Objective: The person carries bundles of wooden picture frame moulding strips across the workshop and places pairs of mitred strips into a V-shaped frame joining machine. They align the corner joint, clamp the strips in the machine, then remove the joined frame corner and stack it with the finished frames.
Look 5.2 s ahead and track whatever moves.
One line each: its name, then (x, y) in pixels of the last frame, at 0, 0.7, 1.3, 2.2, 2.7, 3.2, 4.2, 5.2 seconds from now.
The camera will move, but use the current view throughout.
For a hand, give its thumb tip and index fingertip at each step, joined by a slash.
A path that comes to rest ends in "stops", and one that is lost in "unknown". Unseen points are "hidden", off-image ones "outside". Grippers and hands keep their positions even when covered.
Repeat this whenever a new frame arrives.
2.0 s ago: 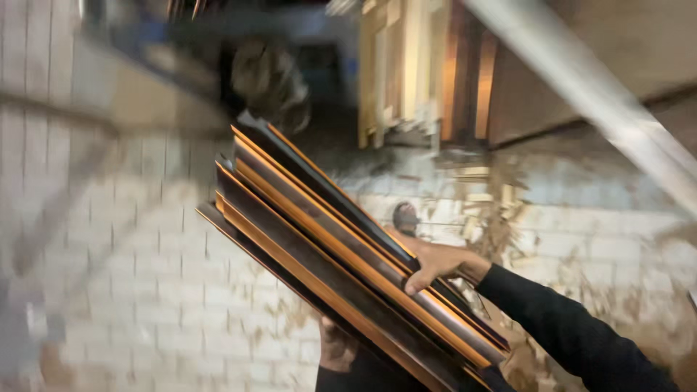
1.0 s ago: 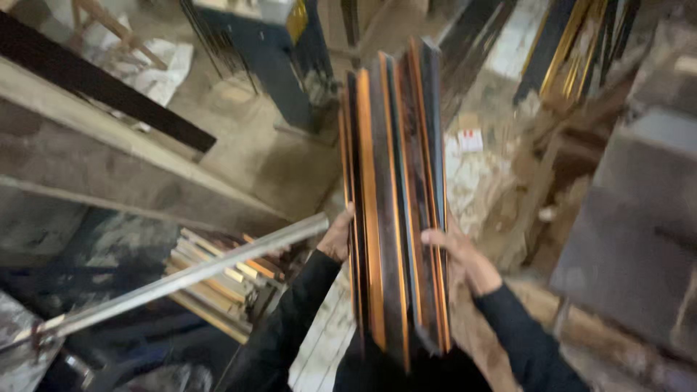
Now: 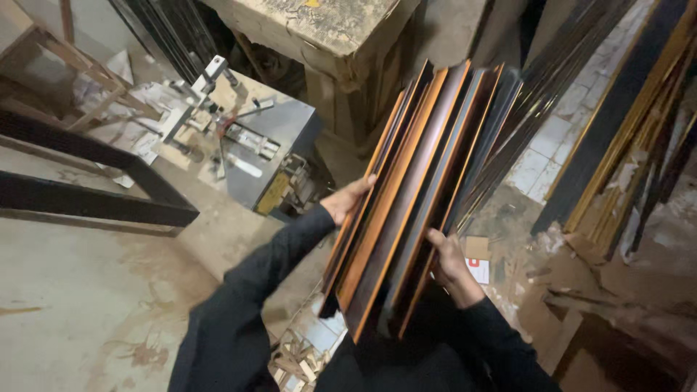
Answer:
bundle of short black and copper moulding strips: (416, 196) (350, 18) outside outside outside outside outside outside
left hand: (369, 180)/(387, 193) (328, 29)/(338, 53) outside/(295, 6) outside (288, 4)/(255, 26) (275, 7)/(253, 28) outside/(229, 8) (300, 63)/(270, 80)
right hand: (430, 234)/(423, 221) (330, 69)/(334, 71) outside outside/(296, 2) outside outside outside outside/(284, 4)

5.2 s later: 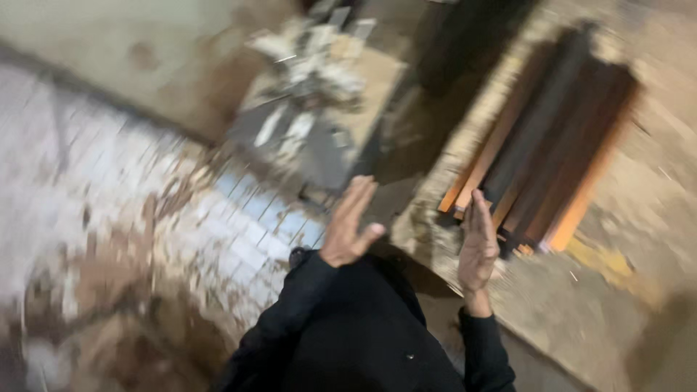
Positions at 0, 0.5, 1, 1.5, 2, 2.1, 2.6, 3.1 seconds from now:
left hand: (381, 227)/(371, 185) (148, 247)/(173, 217) outside outside outside outside outside outside/(4, 115)
right hand: (493, 246)/(479, 196) (174, 264)/(160, 219) (131, 194)/(135, 195) outside outside outside outside/(5, 138) (68, 135)/(88, 141)

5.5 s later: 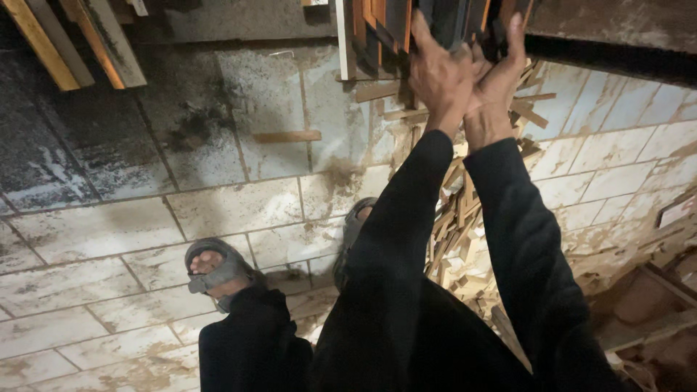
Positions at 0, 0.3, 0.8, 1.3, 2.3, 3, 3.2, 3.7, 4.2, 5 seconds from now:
bundle of long black and copper moulding strips: (468, 24) (464, 82) (466, 115) (481, 141) outside hidden hidden hidden hidden hidden
left hand: (474, 8)/outside (462, 97)/(392, 66) (460, 159)/(387, 96) (514, 163)/(437, 80) outside unknown
right hand: outside (503, 74)/(480, 88) (537, 108)/(457, 107) (463, 115)/(458, 102) outside unknown

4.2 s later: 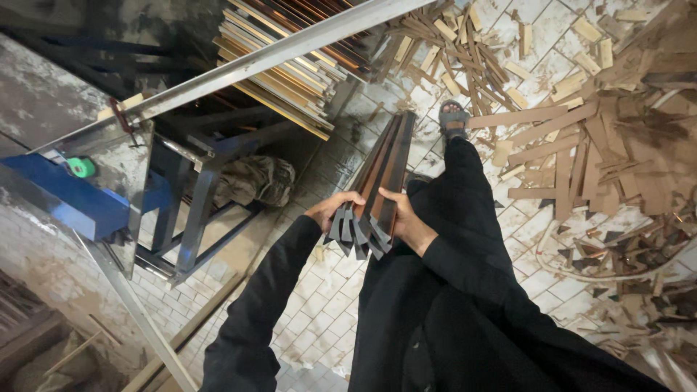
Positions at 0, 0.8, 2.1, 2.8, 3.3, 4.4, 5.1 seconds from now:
bundle of long black and copper moulding strips: (374, 183) (373, 193) (373, 192) (382, 194) (491, 147) hidden hidden
left hand: (369, 195)/(369, 205) (361, 205)/(368, 213) (353, 212)/(364, 221) (375, 214)/(378, 218) (468, 161)/(464, 164) unknown
right hand: (372, 179)/(354, 184) (367, 190)/(355, 202) (364, 194)/(349, 203) (365, 190)/(350, 199) (481, 142)/(454, 143) unknown

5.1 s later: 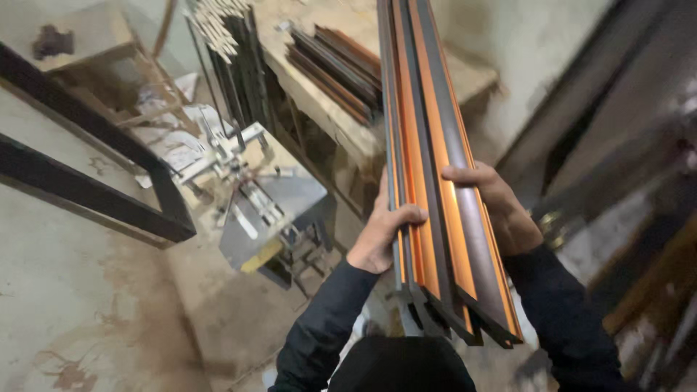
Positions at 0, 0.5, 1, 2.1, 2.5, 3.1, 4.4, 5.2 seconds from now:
bundle of long black and copper moulding strips: (433, 147) (441, 4) (422, 54) (476, 97) stops
short mitred moulding strip: hidden hidden hidden (321, 70) (322, 76) (341, 135) (242, 170) (253, 155)
long mitred moulding strip: hidden hidden hidden hidden (408, 91) (450, 169) (525, 181) (513, 216)
left hand: (418, 211)/(403, 153) (438, 79)/(413, 61) (463, 139)/(425, 127) (356, 96)/(339, 95) (340, 108)/(333, 109) (334, 190)/(327, 183) (319, 253)/(276, 230) (304, 246)/(264, 224)
right hand: (445, 168)/(427, 158) (449, 60)/(432, 70) (459, 126)/(455, 109) (423, 115)/(415, 93) (438, 133)/(435, 98) (473, 228)/(490, 217) (501, 211)/(518, 204) (491, 248)/(509, 252)

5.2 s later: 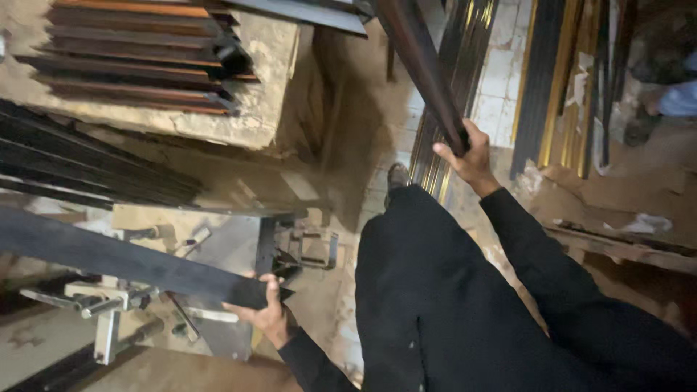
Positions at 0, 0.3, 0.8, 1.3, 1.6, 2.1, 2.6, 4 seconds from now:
short mitred moulding strip: (131, 261) (104, 315) (106, 317) (93, 318) (98, 383) outside (190, 329) (214, 344)
long mitred moulding strip: (433, 93) (387, 83) (419, 79) (351, 52) (357, 89) (346, 129) (348, 125) (269, 196)
left hand: (273, 284)/(218, 301) (255, 313)/(204, 331) (240, 302)/(188, 321) (260, 293)/(218, 308) (259, 322)/(218, 343) (274, 327)/(232, 362) (301, 311)/(270, 346) (246, 367)/(215, 378)
right hand: (435, 143)/(452, 131) (398, 147)/(413, 130) (406, 134)/(420, 123) (375, 107)/(387, 74) (358, 119)/(357, 88) (350, 150)/(317, 117) (316, 172)/(286, 162) (242, 238)/(212, 227)

